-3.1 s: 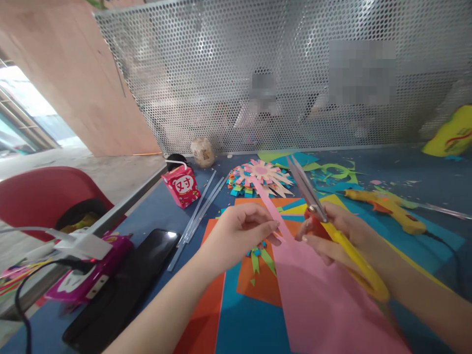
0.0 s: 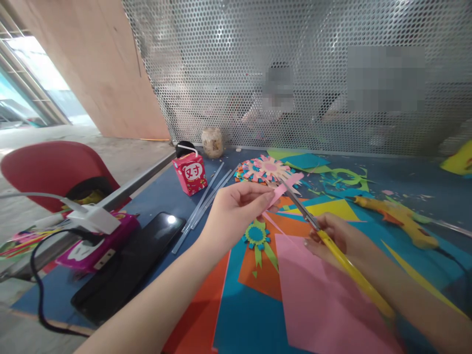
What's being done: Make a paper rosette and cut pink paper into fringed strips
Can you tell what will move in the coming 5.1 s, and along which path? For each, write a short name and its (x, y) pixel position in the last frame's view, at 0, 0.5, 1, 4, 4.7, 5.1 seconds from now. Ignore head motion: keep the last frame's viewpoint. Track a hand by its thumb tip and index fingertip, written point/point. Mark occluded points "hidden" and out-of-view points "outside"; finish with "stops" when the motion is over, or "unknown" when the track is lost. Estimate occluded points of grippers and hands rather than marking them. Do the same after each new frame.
yellow-handled scissors: (323, 235) (323, 237) (323, 237) (325, 232) (313, 230) (317, 231)
long pink paper strip: (282, 189) (292, 183) (296, 179) (277, 214) (261, 210) (247, 185)
left hand: (279, 194)/(278, 195) (278, 196)/(278, 197) (279, 196)/(278, 198) (277, 214)/(274, 196) (261, 211)/(256, 185) (262, 190)/(245, 171)
right hand: (299, 240)/(314, 238) (300, 243)/(316, 239) (301, 239)/(319, 240) (301, 237)/(322, 241) stops

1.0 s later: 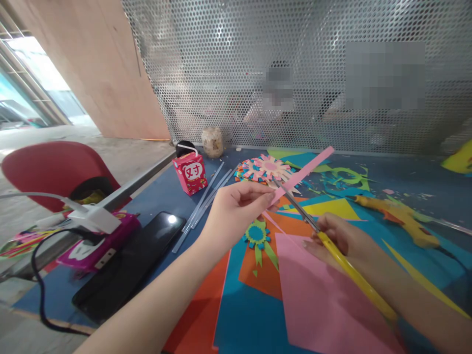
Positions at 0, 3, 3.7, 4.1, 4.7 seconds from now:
yellow-handled scissors: (323, 236) (325, 232) (314, 229) (317, 230) (319, 235)
long pink paper strip: (296, 178) (277, 213) (261, 209) (248, 185) (255, 187)
left hand: (279, 195)/(278, 197) (277, 214)/(274, 195) (261, 211)/(256, 184) (262, 190)/(245, 171) (261, 186)/(251, 176)

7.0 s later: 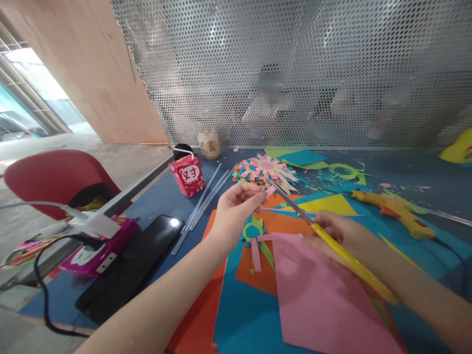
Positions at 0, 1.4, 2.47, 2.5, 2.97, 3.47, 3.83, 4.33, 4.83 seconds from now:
yellow-handled scissors: (316, 227) (312, 203) (322, 195) (322, 194) (334, 185) (335, 184) (338, 184) (334, 185) (338, 185)
left hand: (267, 195)/(261, 194) (276, 202)/(275, 188) (286, 196)/(278, 185) (285, 195)/(278, 184) (301, 159)/(296, 154) (287, 186)/(285, 177) (284, 204)/(280, 189) (292, 184)/(288, 178) (335, 218)/(324, 195)
right hand: (297, 231)/(318, 237) (311, 205)/(319, 205) (319, 197)/(327, 200) (319, 197)/(328, 200) (328, 185)/(337, 190) stops

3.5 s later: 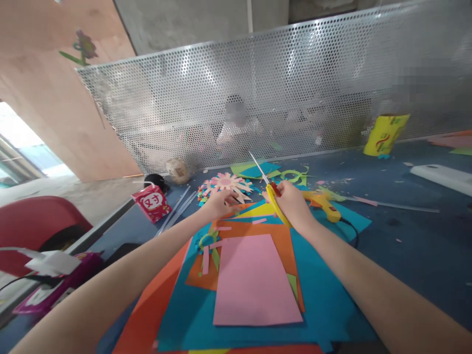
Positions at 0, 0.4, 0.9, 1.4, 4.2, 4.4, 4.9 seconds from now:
yellow-handled scissors: (271, 191) (272, 191) (269, 192) (272, 191) hidden (261, 209) (257, 214)
pink paper sheet: (252, 278) (252, 278) (252, 278) (252, 278) (224, 214) (191, 193) (173, 185)
left hand: (239, 199)/(239, 191) (238, 215)/(236, 202) (243, 196)/(242, 192) (265, 219)/(260, 202) (217, 226)/(219, 230) (193, 205)/(196, 205) (178, 200)/(180, 199)

